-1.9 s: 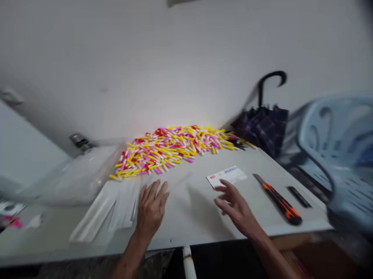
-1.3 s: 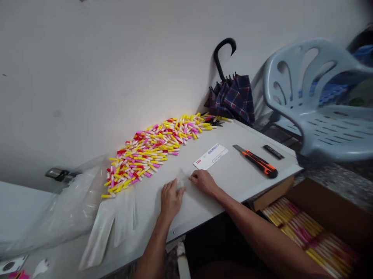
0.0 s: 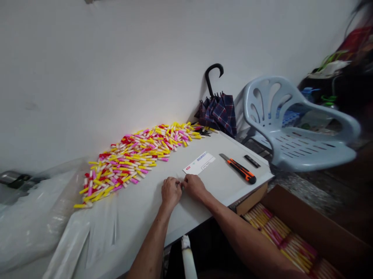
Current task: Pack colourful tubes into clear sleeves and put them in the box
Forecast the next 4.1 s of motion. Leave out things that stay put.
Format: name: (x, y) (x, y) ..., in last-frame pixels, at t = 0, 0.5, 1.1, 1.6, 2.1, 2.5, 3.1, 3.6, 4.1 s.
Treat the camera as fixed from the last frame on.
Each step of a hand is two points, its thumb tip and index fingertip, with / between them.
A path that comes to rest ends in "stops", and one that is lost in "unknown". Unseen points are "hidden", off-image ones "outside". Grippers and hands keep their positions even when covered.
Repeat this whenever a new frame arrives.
white printed card: (199, 164) (199, 164) (199, 164) (199, 164) (199, 164) (199, 165) (206, 161) (202, 169) (201, 173)
right hand: (185, 183)/(185, 184) (186, 183)/(187, 184) (187, 183)/(187, 184) (187, 183)/(187, 184) (196, 164)/(200, 159) (201, 161)/(212, 151) (215, 154)/(218, 158) (213, 162)/(214, 166) (211, 166)/(212, 169)

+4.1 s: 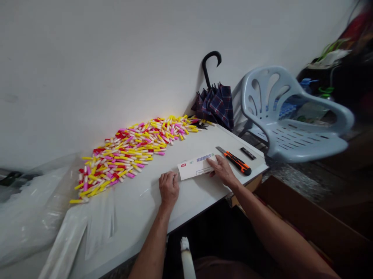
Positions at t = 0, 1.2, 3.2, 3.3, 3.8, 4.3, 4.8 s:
white printed card: (198, 166) (195, 166) (169, 182) (169, 183) (167, 182) (163, 184) (163, 184)
pink and white tube: (159, 153) (159, 153) hidden (189, 156) (183, 169) (170, 176) (168, 180)
left hand: (176, 175)/(177, 175) (176, 175)/(179, 175) (170, 178)/(172, 179) (170, 178)/(172, 179) (168, 178)/(171, 178) stops

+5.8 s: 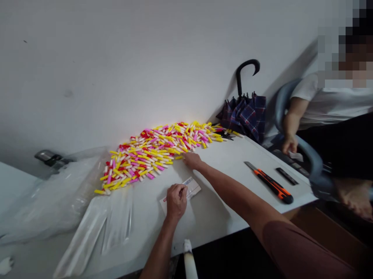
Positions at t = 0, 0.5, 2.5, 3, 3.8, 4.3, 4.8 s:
yellow and white tube: (181, 157) (197, 172) hidden hidden hidden hidden hidden
yellow and white tube: hidden (186, 155) (198, 162) (195, 166) (187, 192) hidden hidden
right hand: (185, 160)/(181, 156) (200, 174)/(202, 174) (200, 165)/(199, 161) (199, 168)/(200, 171) (191, 193)/(185, 185) (189, 152)/(190, 151) (182, 153)/(185, 154)

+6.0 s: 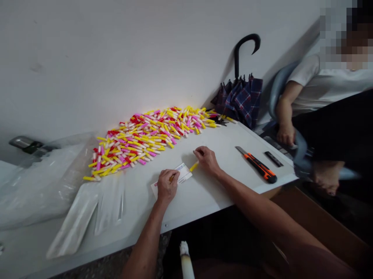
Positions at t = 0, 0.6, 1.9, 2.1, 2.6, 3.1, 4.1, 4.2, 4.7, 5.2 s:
clear plastic sleeve: (164, 182) (165, 182) (161, 189) (160, 189) (160, 188) (160, 188) (161, 186) stops
yellow and white tube: (196, 165) (192, 167) (175, 179) hidden hidden hidden hidden hidden hidden hidden
pink and white tube: hidden hidden hidden (160, 154) (160, 154) (193, 155) (180, 177) (179, 177) (177, 179) (181, 180)
right hand: (195, 153)/(195, 155) (198, 169)/(196, 170) (175, 175)/(175, 172) (159, 156)/(159, 158) (160, 155)/(162, 158) (194, 150)/(192, 148) (186, 177)/(182, 178) (187, 177)/(182, 177) (187, 178)/(182, 179) (189, 183)/(183, 181)

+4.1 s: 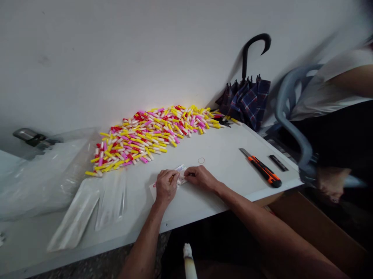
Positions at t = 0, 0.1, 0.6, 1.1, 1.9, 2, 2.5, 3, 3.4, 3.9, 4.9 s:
red and white tube: hidden hidden hidden hidden hidden hidden hidden hidden hidden (182, 125) (202, 148)
right hand: (188, 177)/(184, 177) (189, 177)/(184, 176) (189, 178)/(184, 179) (191, 183)/(185, 181) (188, 185)/(184, 186) (187, 184)/(182, 183) (182, 184)/(178, 181) (182, 184)/(178, 178) (181, 185)/(175, 176) (181, 125)/(184, 124) (205, 147)/(207, 147)

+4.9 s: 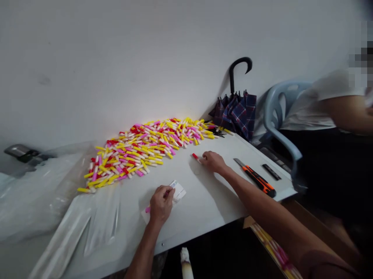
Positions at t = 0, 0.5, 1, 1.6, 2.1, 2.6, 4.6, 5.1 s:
clear plastic sleeve: (159, 205) (158, 205) (161, 202) (159, 204) (158, 204) (157, 203) hidden (171, 197)
white printed card: (164, 201) (164, 202) (167, 200) (164, 201) (162, 201) (161, 200) hidden (174, 195)
red and white tube: (197, 158) (194, 161) (179, 192) (178, 198) (175, 195) (174, 194) hidden hidden
right hand: (199, 158)/(202, 157) (198, 164)/(199, 166) (182, 190)/(185, 193) (185, 201)/(182, 201) (178, 196)/(175, 188) (179, 198)/(173, 185) (176, 204)/(171, 189) (177, 204)/(171, 184)

